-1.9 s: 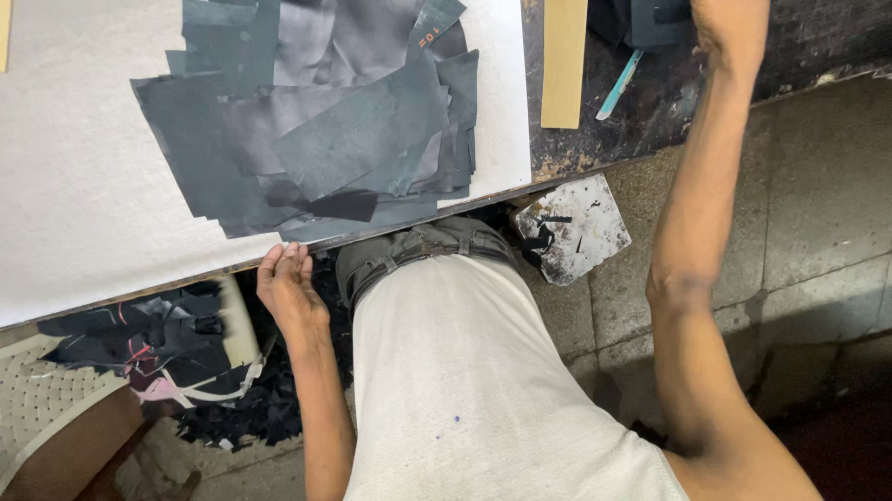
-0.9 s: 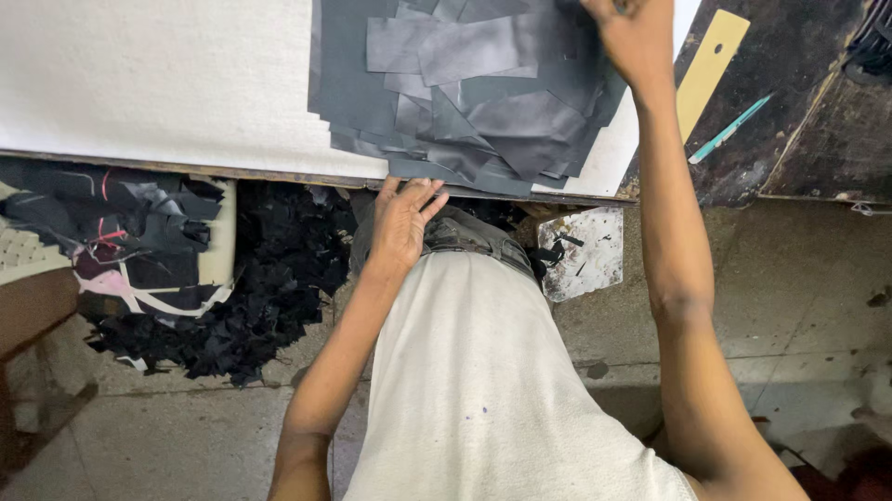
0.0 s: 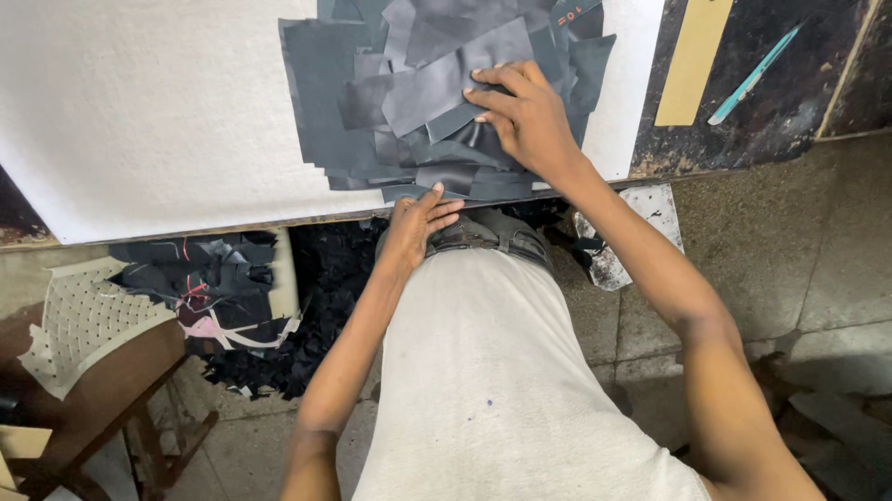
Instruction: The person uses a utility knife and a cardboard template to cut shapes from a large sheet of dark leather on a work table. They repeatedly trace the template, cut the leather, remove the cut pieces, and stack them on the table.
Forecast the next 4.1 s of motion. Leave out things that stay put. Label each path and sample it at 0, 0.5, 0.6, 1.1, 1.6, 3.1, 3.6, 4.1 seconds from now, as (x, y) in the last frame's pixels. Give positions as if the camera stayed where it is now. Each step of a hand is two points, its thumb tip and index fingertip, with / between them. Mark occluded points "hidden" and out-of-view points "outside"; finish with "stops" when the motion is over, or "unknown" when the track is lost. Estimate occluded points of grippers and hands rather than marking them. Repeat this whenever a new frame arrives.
wide dark leather strip: (457, 81) (456, 90) (473, 68) (515, 81) (609, 163) (622, 171) (619, 173) (645, 197)
dark leather scrap: hidden hidden hidden hidden hidden (475, 54) (504, 64) hidden
left hand: (439, 185)/(451, 203) (442, 217)/(440, 217) (429, 187)/(431, 177) (442, 133)/(429, 91) (447, 116)/(452, 88) (441, 82)/(451, 38) (474, 73)/(465, 58) unknown
right hand: (482, 117)/(470, 91) (489, 89)/(493, 79) (499, 65)/(511, 49) (540, 81)/(551, 64) (638, 158)/(645, 147) (617, 187)/(643, 158) (618, 187)/(646, 160) (650, 204)/(682, 178)

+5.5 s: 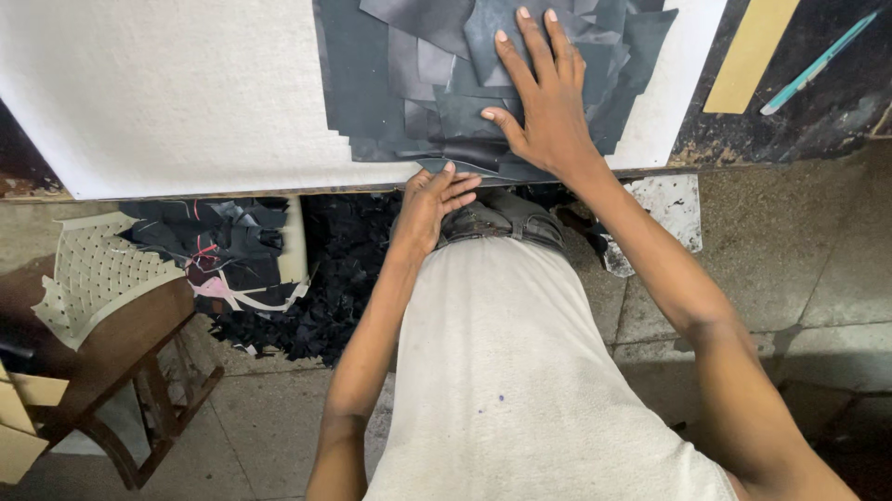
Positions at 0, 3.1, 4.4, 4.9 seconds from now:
stack of dark leather offcuts: (474, 84) outside (496, 16) (546, 137)
left hand: (449, 164)/(454, 177) outside (521, 39)/(527, 32) (531, 168)/(537, 129)
right hand: (476, 114)/(501, 36) outside (536, 106)/(573, 23) (625, 151)/(619, 126)

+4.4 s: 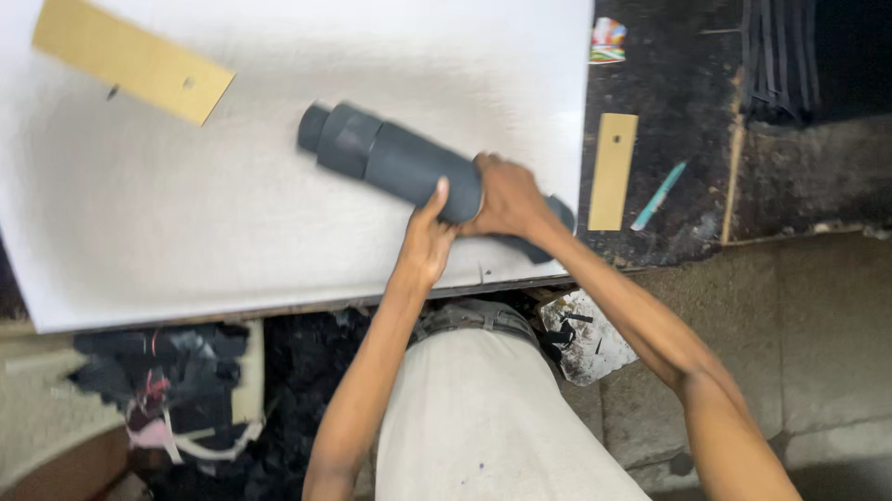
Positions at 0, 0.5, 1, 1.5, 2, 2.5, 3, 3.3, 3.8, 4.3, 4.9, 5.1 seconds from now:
stack of dark leather offcuts: (425, 174) (475, 257) (426, 260) (313, 260) (304, 290) (300, 245) (294, 224) (294, 224) (294, 224) (292, 225) (304, 226) (302, 235)
thin black leather tie strip: hidden hidden (729, 125) (432, 198) (326, 245) (304, 259) (293, 244) (287, 234) (290, 248) stops
left hand: (443, 188)/(452, 184) (462, 281)/(470, 252) (455, 252)/(464, 221) (363, 248)/(379, 214) (295, 307)/(302, 282) (268, 258)/(321, 255) (305, 283)/(308, 280) (293, 247)/(307, 260) (239, 252)/(278, 249) (264, 253)/(279, 230) (264, 251)/(255, 260) (298, 281)/(295, 286)
right hand: (462, 234)/(483, 178) (537, 265)/(533, 247) (729, 123)/(735, 121) (457, 259)/(444, 249) (354, 225)/(355, 228) (316, 285)/(311, 279) (296, 236)/(294, 231) (306, 247)/(295, 237) (304, 245)/(307, 240) (302, 248)/(297, 246) (318, 252)/(313, 252) (305, 248)/(306, 241)

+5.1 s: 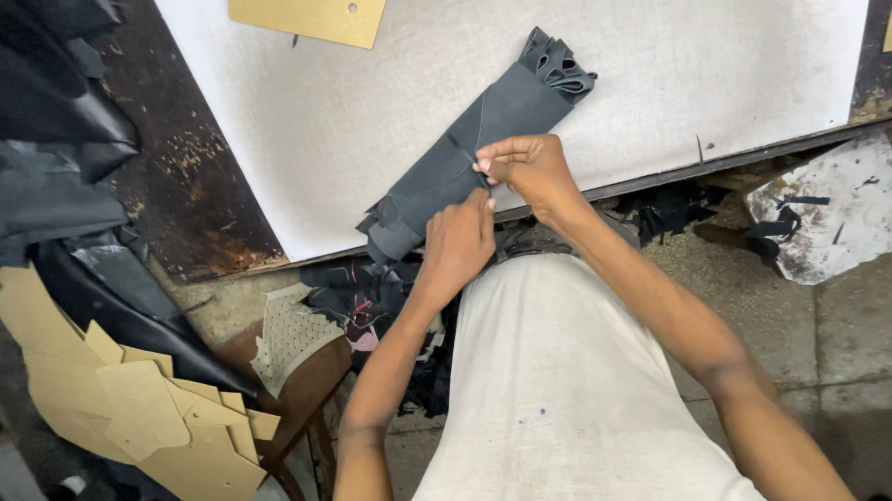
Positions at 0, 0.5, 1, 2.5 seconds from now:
stack of dark leather offcuts: (477, 150) (480, 148) (507, 143) (510, 150)
thin black leather tie strip: (477, 167) (487, 144) (505, 163) (511, 165)
left hand: (486, 197)/(482, 204) (446, 140)/(463, 137) (505, 170)/(504, 164) (495, 155)/(492, 160)
right hand: (485, 162)/(484, 154) (486, 157)/(482, 154) (512, 168)/(514, 156) (530, 171)/(533, 170)

